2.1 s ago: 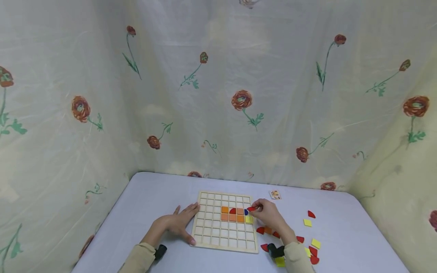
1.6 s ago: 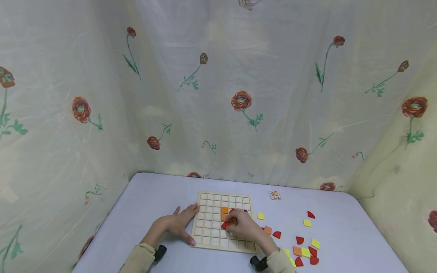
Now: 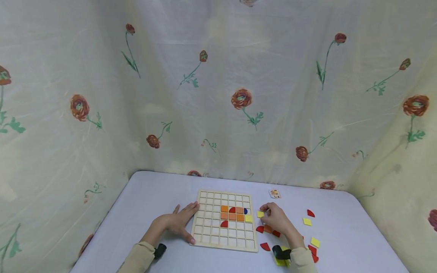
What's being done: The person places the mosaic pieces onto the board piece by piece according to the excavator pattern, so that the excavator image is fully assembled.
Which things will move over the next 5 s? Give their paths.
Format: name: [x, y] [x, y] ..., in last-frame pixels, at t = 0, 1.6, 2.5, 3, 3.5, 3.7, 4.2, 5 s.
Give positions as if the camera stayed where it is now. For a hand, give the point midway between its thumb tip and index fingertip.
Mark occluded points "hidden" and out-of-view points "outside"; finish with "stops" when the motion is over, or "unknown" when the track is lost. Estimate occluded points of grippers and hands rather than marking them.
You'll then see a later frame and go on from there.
yellow square tile: [260, 215] [232, 224] stops
yellow square tile: [307, 221] [307, 221] [307, 220] [306, 220] [295, 216] [291, 215] [245, 224] [240, 225]
right hand: [262, 209] [236, 219] [297, 208] [307, 215] unknown

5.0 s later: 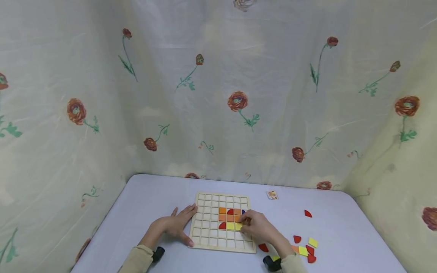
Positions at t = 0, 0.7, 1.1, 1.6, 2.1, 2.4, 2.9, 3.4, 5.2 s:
yellow square tile: [313, 243] [312, 241] [318, 242] [288, 230] [266, 225] [286, 225] hidden hidden [289, 227]
red quarter-circle tile: [274, 234] [274, 234] [274, 234] [274, 234] [274, 234] [274, 234] [274, 234] [276, 230] [246, 227]
right hand: [243, 220] [304, 231] [313, 235] [287, 225] [266, 220] [284, 220] [275, 226] [275, 226] [261, 233]

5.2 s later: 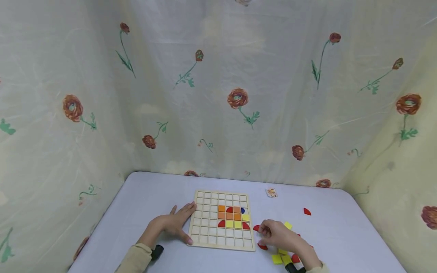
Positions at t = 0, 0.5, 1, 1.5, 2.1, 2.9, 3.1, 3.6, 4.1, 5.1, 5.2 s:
yellow square tile: [288, 225] [288, 225] [288, 225] [288, 225] [288, 225] [288, 225] [288, 225] [288, 224] [257, 224] [239, 233] [238, 233]
red quarter-circle tile: [262, 246] [265, 242] [264, 241] [247, 234] stops
right hand: [260, 231] [264, 238] [263, 235] [247, 229] [249, 227] [257, 221] [273, 217] [287, 220] [257, 219] [244, 224] [251, 224]

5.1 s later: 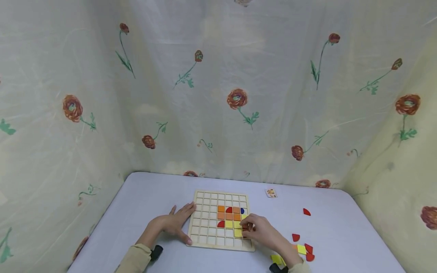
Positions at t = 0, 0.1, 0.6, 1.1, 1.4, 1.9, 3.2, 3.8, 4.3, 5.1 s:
yellow square tile: [281, 250] [281, 250] [281, 250] [278, 246] [266, 237] [233, 232] [229, 232] stops
red quarter-circle tile: [296, 237] [296, 237] [296, 237] [296, 237] [296, 237] [296, 237] hidden [295, 236] [293, 232] [233, 229]
right hand: [244, 224] [251, 224] [280, 240] [279, 240] [266, 232] [236, 227] [281, 227] [292, 231] [291, 227] [236, 225]

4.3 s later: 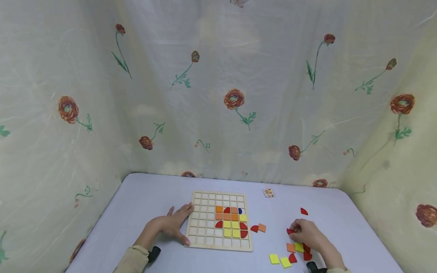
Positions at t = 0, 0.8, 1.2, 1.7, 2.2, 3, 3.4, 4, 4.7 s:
red quarter-circle tile: [290, 231] [231, 229] [218, 231] stops
red quarter-circle tile: [255, 228] [255, 228] [255, 228] [255, 228] [255, 227] [254, 224] [242, 211] [221, 203] [219, 203]
right hand: [288, 227] [234, 225] [221, 226] [223, 225] [249, 218] [254, 219] [243, 206] [225, 199] [223, 198]

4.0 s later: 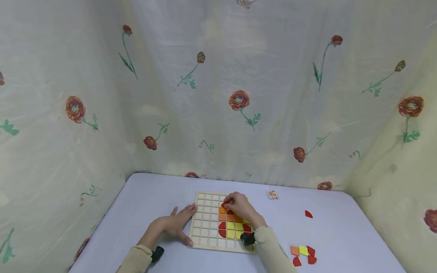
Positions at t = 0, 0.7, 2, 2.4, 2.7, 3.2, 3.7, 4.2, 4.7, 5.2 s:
yellow square tile: [303, 250] [303, 250] [303, 250] [303, 250] [299, 245] [251, 214] [231, 204] stops
right hand: [228, 200] [226, 199] [293, 239] [303, 243] [297, 239] [254, 209] [235, 200] [234, 199] [273, 205] [307, 210]

